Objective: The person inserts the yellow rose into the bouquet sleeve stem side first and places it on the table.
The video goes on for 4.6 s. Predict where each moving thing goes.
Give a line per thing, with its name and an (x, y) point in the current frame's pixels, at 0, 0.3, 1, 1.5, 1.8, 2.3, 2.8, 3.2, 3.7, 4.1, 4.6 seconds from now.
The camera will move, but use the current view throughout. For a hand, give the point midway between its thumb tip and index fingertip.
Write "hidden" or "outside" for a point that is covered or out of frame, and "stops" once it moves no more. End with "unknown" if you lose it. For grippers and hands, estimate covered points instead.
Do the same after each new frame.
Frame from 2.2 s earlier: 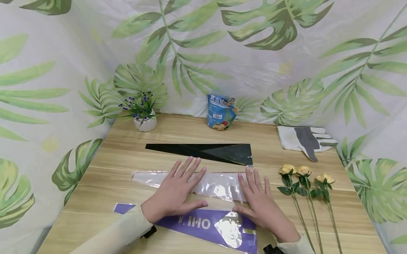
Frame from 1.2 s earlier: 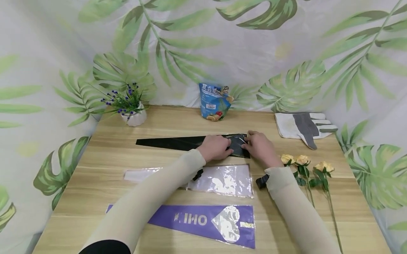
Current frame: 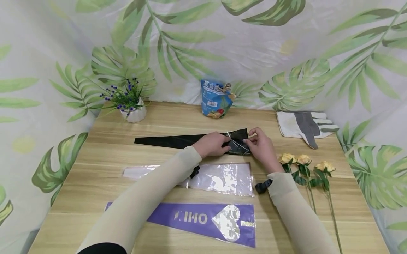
yellow rose with stem: (288, 167) (288, 167) (288, 167) (288, 167) (288, 167) (288, 167) (292, 178) (297, 164) (306, 137) (298, 130) (298, 133)
right hand: (238, 137) (236, 140) (229, 141) (231, 141) (231, 140) (274, 157) (280, 178) (283, 163) (295, 135) (282, 127) (280, 130)

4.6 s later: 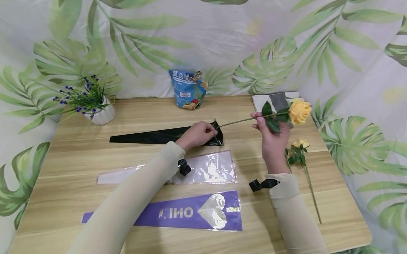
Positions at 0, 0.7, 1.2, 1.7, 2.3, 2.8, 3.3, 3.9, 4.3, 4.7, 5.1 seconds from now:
black bouquet sleeve: (167, 135) (166, 136) (166, 137) (166, 139) (165, 139) (165, 141) (163, 143) (163, 142) stops
yellow rose with stem: (267, 116) (261, 125) (261, 123) (263, 128) (257, 124) (248, 125) (245, 126) (242, 126) (234, 127) (230, 127) (228, 126)
right hand: (253, 115) (248, 122) (248, 120) (263, 118) (255, 118) (251, 122) (247, 122) (253, 121) (246, 123) (239, 125) (239, 125)

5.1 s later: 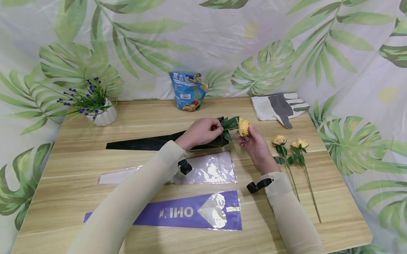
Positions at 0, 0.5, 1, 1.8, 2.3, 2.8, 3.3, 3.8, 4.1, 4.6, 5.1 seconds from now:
black bouquet sleeve: (165, 140) (165, 141) (165, 141) (163, 142) (151, 145) (152, 145) (152, 144) (156, 144) stops
pale pink bouquet sleeve: (179, 176) (179, 176) (179, 176) (179, 176) (179, 176) (179, 176) (179, 176) (179, 176) (168, 166) stops
yellow rose with stem: (228, 126) (230, 128) (228, 129) (207, 133) (195, 136) (189, 139) (189, 138) (183, 138) stops
left hand: (214, 131) (215, 131) (215, 131) (216, 129) (188, 142) (183, 151) (181, 149) (203, 177) (204, 171) (204, 173) (206, 174)
right hand: (238, 126) (233, 129) (228, 128) (212, 133) (208, 133) (207, 141) (213, 146) (218, 163) (217, 158) (214, 155) (222, 153)

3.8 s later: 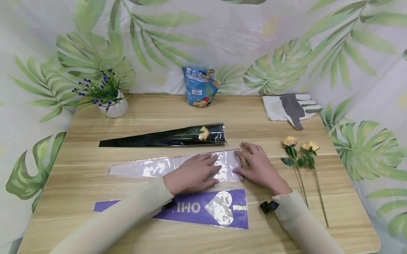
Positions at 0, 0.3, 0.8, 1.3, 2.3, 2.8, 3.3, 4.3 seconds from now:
left hand: (211, 173) (212, 168) (212, 170) (214, 171) (216, 173) (217, 172) (218, 162) (217, 157)
right hand: (226, 161) (225, 156) (223, 153) (231, 151) (227, 156) (227, 155) (221, 161) (288, 158)

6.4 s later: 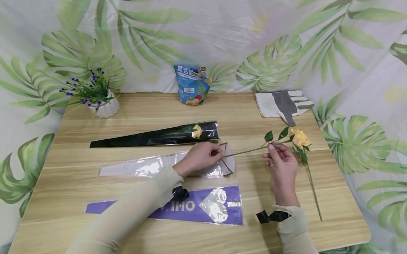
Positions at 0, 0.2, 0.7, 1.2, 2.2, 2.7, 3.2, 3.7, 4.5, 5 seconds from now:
yellow rose with stem: (270, 145) (269, 145) (260, 148) (253, 150) (240, 153) (234, 155) (233, 156) (232, 157) (232, 159) (218, 155)
right hand: (262, 143) (259, 146) (249, 149) (246, 148) (242, 150) (233, 155) (240, 155) (235, 160) (230, 160) (217, 161)

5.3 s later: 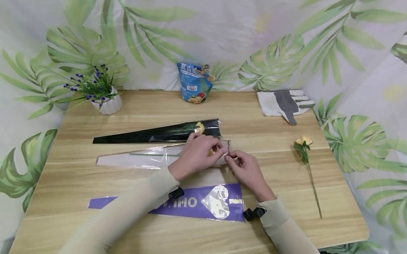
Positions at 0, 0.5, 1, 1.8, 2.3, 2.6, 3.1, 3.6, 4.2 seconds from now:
purple bouquet sleeve with heart window: (174, 204) (174, 204) (174, 204) (159, 193) stops
yellow rose with stem: (213, 150) (188, 151) (182, 156) stops
left hand: (216, 151) (196, 169) (195, 214) (198, 207) (198, 205) (201, 202) (206, 201) stops
right hand: (218, 158) (218, 164) (224, 200) (220, 182) (219, 177) (223, 179) (223, 182) (223, 183) (222, 186)

